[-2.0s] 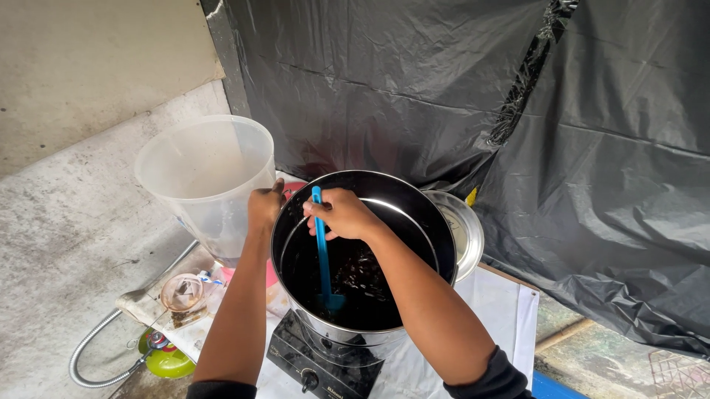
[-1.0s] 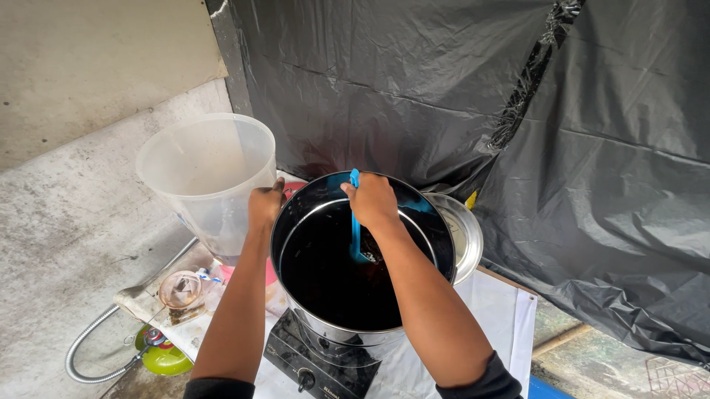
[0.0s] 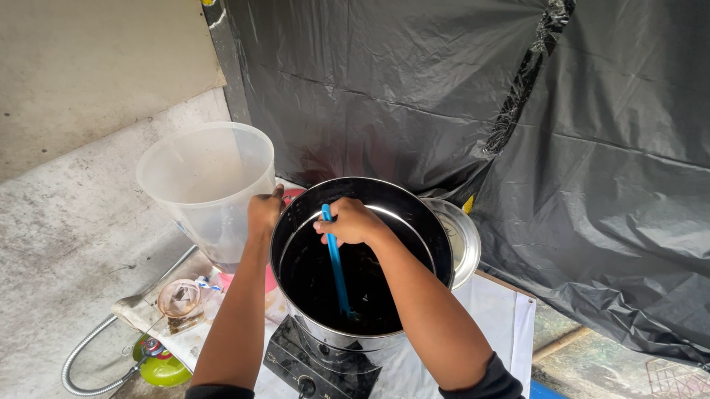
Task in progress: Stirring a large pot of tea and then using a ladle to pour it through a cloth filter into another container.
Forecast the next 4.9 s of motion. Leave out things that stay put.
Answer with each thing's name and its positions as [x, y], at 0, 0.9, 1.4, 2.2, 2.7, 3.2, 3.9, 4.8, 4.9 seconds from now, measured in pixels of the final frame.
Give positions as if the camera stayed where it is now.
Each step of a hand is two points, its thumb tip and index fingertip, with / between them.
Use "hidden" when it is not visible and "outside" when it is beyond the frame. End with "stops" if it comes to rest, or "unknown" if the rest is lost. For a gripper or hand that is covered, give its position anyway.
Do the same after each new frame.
blue plastic spatula: [336, 264] [337, 226] [362, 230] [356, 259] [329, 255] [336, 229] [368, 228] [356, 263] [347, 263]
right hand: [318, 226]/[318, 229] [333, 188]/[334, 191] [350, 193]/[362, 195] [336, 209]/[346, 214] [318, 199]/[322, 204] [339, 184]/[347, 186] [362, 184]/[376, 187] [345, 203]/[357, 204] [335, 206]/[343, 207]

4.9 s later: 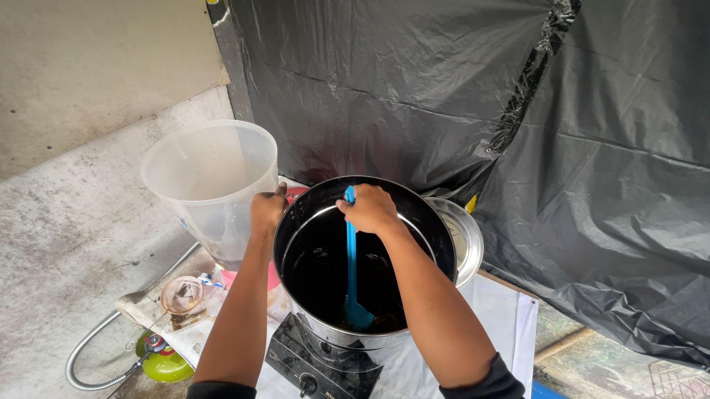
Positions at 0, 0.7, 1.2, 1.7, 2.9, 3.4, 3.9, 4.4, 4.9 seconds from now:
blue plastic spatula: [352, 260] [326, 239] [346, 229] [363, 235] [334, 241] [349, 219] [383, 217] [381, 252] [348, 257]
right hand: [340, 204]/[347, 204] [323, 193]/[323, 195] [342, 193]/[347, 196] [350, 201]/[362, 205] [340, 172]/[342, 192] [373, 152]/[367, 175] [389, 157]/[399, 170] [356, 183]/[365, 204] [336, 191]/[336, 206]

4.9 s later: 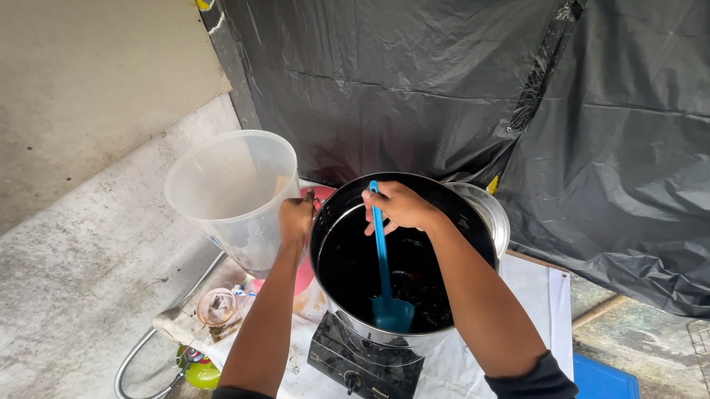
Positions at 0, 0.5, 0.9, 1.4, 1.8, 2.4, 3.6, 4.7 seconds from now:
blue plastic spatula: [383, 258] [367, 234] [382, 222] [400, 227] [390, 252] [371, 249] [410, 232] [366, 227]
left hand: [311, 196]/[316, 216] [313, 192]/[319, 209] [314, 193]/[317, 213] [316, 191]/[317, 206] [321, 193]/[318, 209] [326, 192]/[324, 212] stops
right hand: [363, 193]/[364, 209] [373, 181]/[371, 189] [385, 175]/[383, 177] [388, 184]/[393, 196] [363, 205]/[367, 220] [367, 186]/[364, 194] [390, 188]/[396, 198] [370, 178]/[367, 182]

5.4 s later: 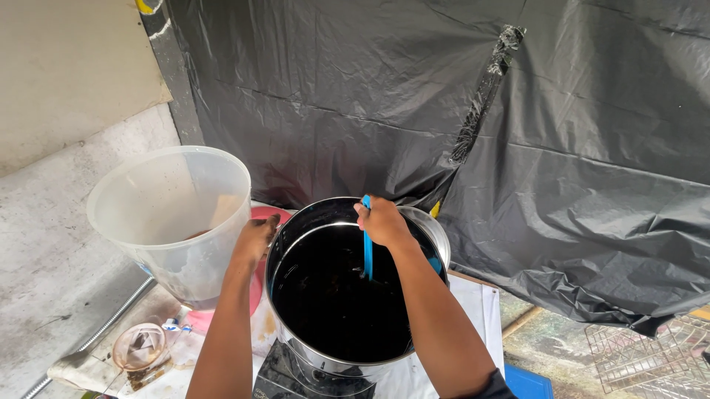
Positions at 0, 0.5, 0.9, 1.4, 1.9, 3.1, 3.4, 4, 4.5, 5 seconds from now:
blue plastic spatula: [367, 245] [357, 276] [328, 279] [338, 240] [377, 244] [340, 237] [363, 233] [359, 273] [327, 281] [325, 246]
right hand: [358, 204]/[360, 211] [330, 224]/[336, 240] [327, 205]/[326, 226] [339, 195]/[340, 203] [370, 190]/[381, 198] [354, 179]/[349, 194] [362, 181]/[370, 184] [332, 223]/[334, 234] [312, 220]/[307, 230] [331, 196]/[325, 197]

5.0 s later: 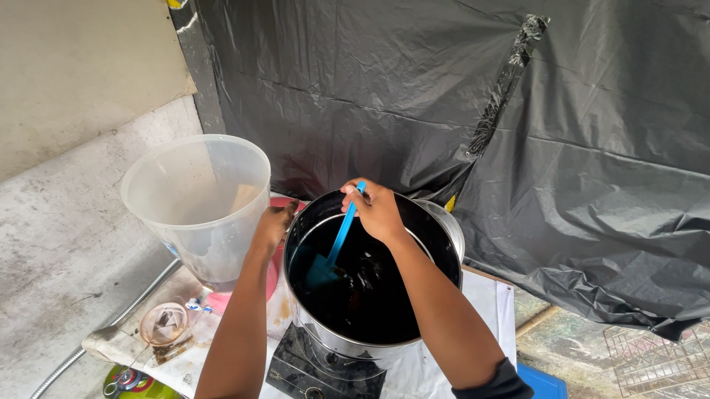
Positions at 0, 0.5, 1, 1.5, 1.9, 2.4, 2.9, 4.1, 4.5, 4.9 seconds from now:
blue plastic spatula: [341, 236] [378, 237] [377, 268] [345, 270] [338, 244] [370, 231] [384, 253] [346, 237] [371, 231] [385, 247]
right hand: [347, 187]/[341, 188] [369, 188]/[373, 195] [349, 217]/[352, 229] [335, 206]/[329, 216] [344, 192]/[339, 195] [364, 189]/[364, 194] [361, 204]/[368, 205] [348, 193]/[343, 194] [367, 190]/[365, 198] [368, 198]/[377, 197]

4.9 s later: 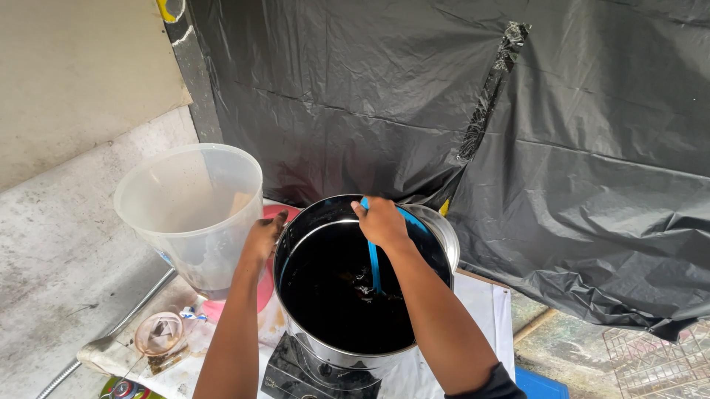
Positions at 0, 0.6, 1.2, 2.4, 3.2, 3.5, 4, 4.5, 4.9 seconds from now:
blue plastic spatula: [373, 253] [338, 280] [335, 243] [349, 279] [357, 236] [376, 239] [373, 265] [337, 278] [330, 258]
right hand: [354, 204]/[364, 203] [320, 222]/[318, 234] [338, 194]/[334, 198] [332, 212]/[331, 225] [368, 183]/[368, 188] [378, 187]/[382, 192] [354, 217]/[358, 222] [322, 231]/[321, 238] [339, 196]/[333, 204]

